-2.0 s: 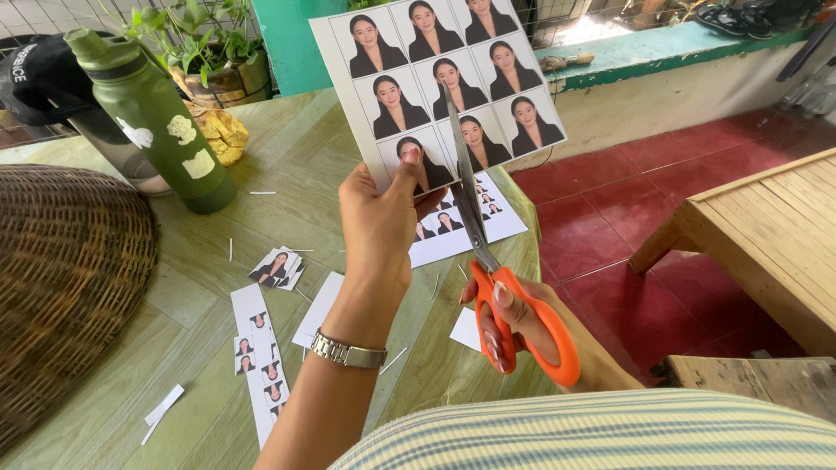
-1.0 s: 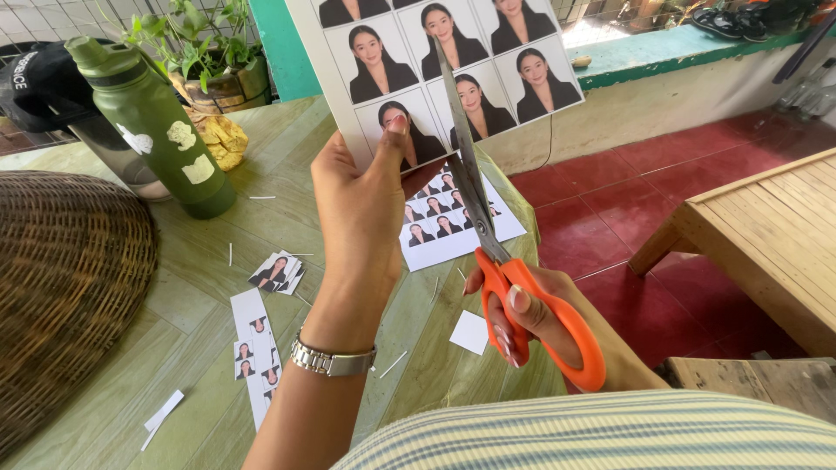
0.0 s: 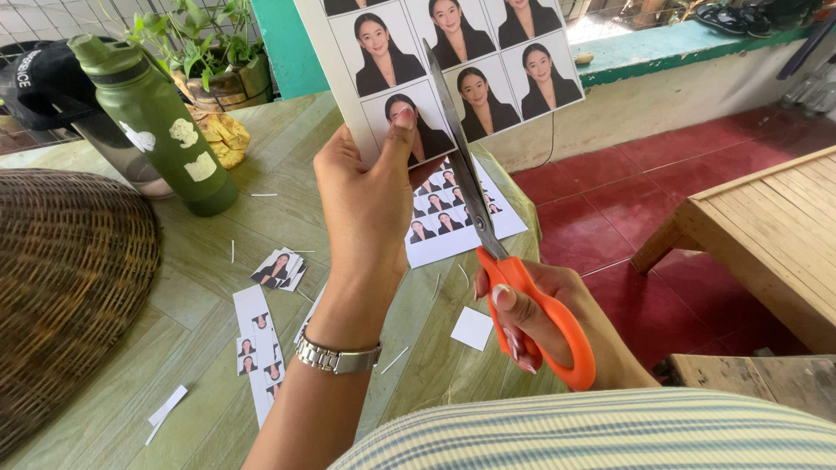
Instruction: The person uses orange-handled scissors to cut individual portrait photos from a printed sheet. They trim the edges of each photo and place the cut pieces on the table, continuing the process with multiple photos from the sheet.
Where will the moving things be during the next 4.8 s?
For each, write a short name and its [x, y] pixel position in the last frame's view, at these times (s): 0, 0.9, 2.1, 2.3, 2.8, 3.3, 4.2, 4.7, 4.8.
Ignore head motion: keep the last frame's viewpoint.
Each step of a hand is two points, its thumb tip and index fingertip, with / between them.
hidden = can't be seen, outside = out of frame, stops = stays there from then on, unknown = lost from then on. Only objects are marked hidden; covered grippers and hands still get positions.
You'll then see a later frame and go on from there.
orange-handled scissors: [494, 248] [513, 211] [510, 208] [521, 208] [515, 211] [513, 213] [444, 292] [509, 228] [526, 194]
sheet of large portrait photos: [439, 52] [500, 87] [482, 89] [499, 106] [491, 115] [489, 119] [353, 176] stops
strip of large portrait photos: hidden hidden hidden hidden hidden hidden [350, 255] [380, 197] [402, 181]
left hand: [404, 109]/[415, 120] [458, 145]/[462, 168] [460, 140]/[469, 155] [476, 159]/[483, 185] [471, 160]/[476, 190] [467, 162]/[480, 182] [367, 276]/[370, 283] [395, 241]/[390, 243] [400, 232]/[391, 237]
right hand: [498, 281]/[481, 297] [519, 221]/[494, 263] [504, 222]/[501, 273] [529, 197]/[514, 267] [522, 192]/[507, 272] [517, 195]/[504, 268] [444, 290]/[443, 323] [487, 239]/[487, 260] [507, 210]/[497, 225]

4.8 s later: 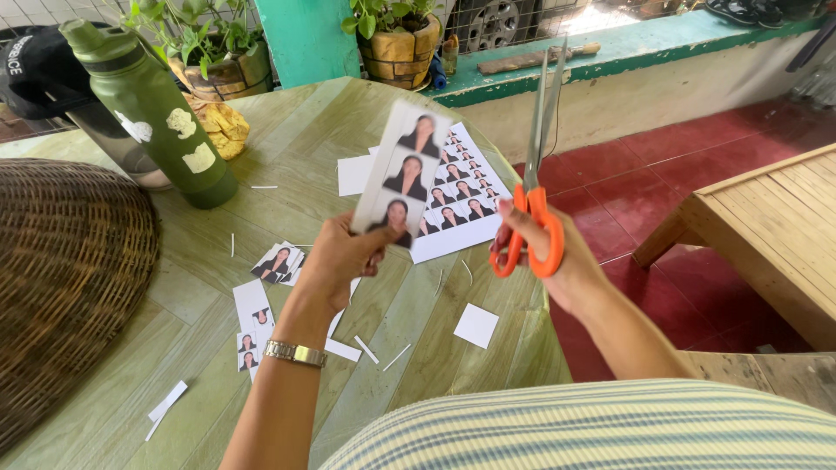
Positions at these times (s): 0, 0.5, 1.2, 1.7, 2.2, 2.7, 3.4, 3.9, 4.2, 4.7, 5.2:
orange-handled scissors: [530, 191] [484, 294] [481, 271] [483, 263] [484, 261] [485, 262] [487, 261] [459, 287] [459, 308] [482, 280] [470, 272]
strip of large portrait photos: [404, 176] [426, 143] [459, 154] [463, 147] [464, 140] [466, 137] [464, 138] [478, 251] stops
single large portrait photo: hidden hidden hidden hidden hidden hidden hidden [393, 196] [366, 252] [385, 164] [407, 162]
left hand: [401, 228]/[392, 233] [384, 176]/[389, 188] [410, 181]/[424, 182] [413, 169]/[428, 170] [414, 165]/[429, 165] [415, 163]/[430, 164] [414, 161]/[429, 162] [399, 201]/[409, 205] [374, 256]/[371, 250] [382, 172]/[388, 175] [409, 165]/[419, 174]
right hand: [511, 207]/[500, 222] [493, 313]/[475, 336] [497, 279]/[473, 316] [500, 271]/[471, 311] [505, 273]/[472, 307] [499, 276]/[477, 311] [490, 280]/[479, 312] [452, 303]/[465, 335] [457, 311]/[460, 350] [495, 298]/[466, 318] [482, 291]/[457, 314]

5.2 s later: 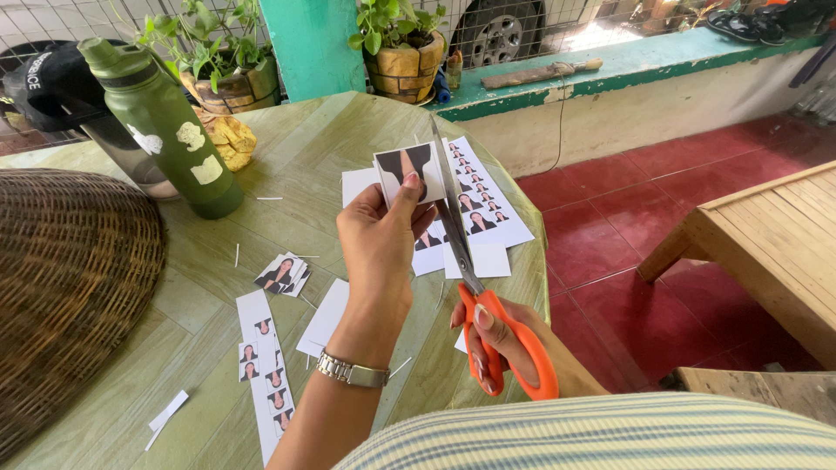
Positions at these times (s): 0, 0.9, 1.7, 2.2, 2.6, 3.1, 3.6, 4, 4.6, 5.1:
single large portrait photo: [410, 175] [411, 175] [410, 175] [410, 173] [411, 172] [412, 171] [410, 171] [357, 170] [410, 164] [411, 165]
left hand: [412, 178]/[422, 187] [416, 176]/[430, 187] [421, 175]/[433, 184] [420, 173]/[433, 184] [420, 172]/[433, 183] [421, 169]/[433, 183] [419, 172]/[432, 181] [362, 178]/[343, 175] [416, 174]/[422, 186] [408, 165]/[419, 181]
right hand: [485, 305]/[460, 326] [502, 297]/[459, 320] [502, 304]/[463, 330] [505, 304]/[465, 329] [499, 302]/[467, 329] [488, 305]/[467, 330] [474, 309]/[468, 335] [474, 311]/[463, 338] [482, 302]/[459, 324] [498, 297]/[461, 321]

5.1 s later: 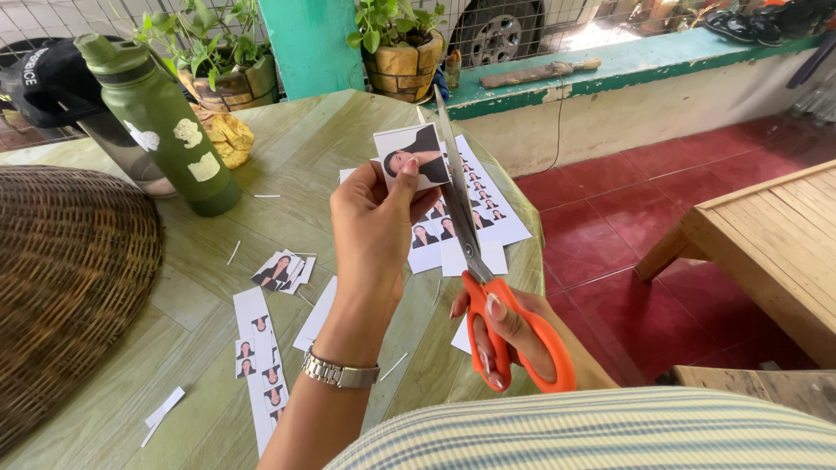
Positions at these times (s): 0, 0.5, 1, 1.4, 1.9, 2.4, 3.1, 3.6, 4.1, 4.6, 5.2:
orange-handled scissors: [479, 272] [481, 270] [482, 270] [481, 271] [479, 272] [479, 276] [468, 284] [473, 277] stops
single large portrait photo: [411, 158] [416, 157] [416, 155] [419, 155] [415, 157] [384, 163] [396, 157] [403, 156] [406, 155] stops
left hand: [408, 158]/[419, 175] [414, 160]/[427, 176] [415, 157]/[429, 173] [418, 157]/[432, 164] [413, 159]/[426, 169] [389, 167]/[358, 161] [399, 155]/[407, 175] [404, 156]/[416, 168] [406, 155]/[419, 169] stops
right hand: [498, 291]/[460, 316] [502, 290]/[461, 313] [496, 291]/[466, 316] [489, 294]/[466, 317] [479, 300]/[468, 323] [482, 300]/[466, 321] [476, 308]/[456, 329] [487, 300]/[457, 320] [487, 299]/[460, 321] [479, 304]/[463, 324] [473, 303]/[464, 328]

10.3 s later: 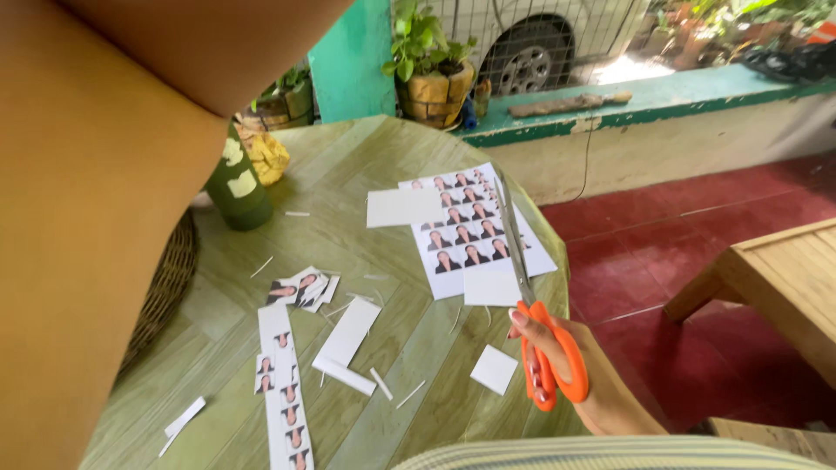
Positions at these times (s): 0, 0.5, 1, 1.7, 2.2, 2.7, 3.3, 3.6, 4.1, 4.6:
orange-handled scissors: [529, 300] [527, 300] [525, 315] [486, 300] [460, 276] [477, 270] [519, 243] [508, 262] [525, 258] [524, 283]
small white square of photo paper: [494, 369] [494, 369] [494, 369] [494, 369] [450, 358] [406, 284] [472, 290] [481, 301] [448, 300] [342, 369]
right hand: [520, 313]/[523, 352] [519, 318]/[517, 347] [511, 336]/[528, 367] [469, 321]/[483, 349] [442, 295]/[453, 315] [461, 290]/[470, 313] [499, 275]/[494, 268] [486, 302]/[487, 291] [499, 292]/[501, 283] [506, 317]/[504, 318]

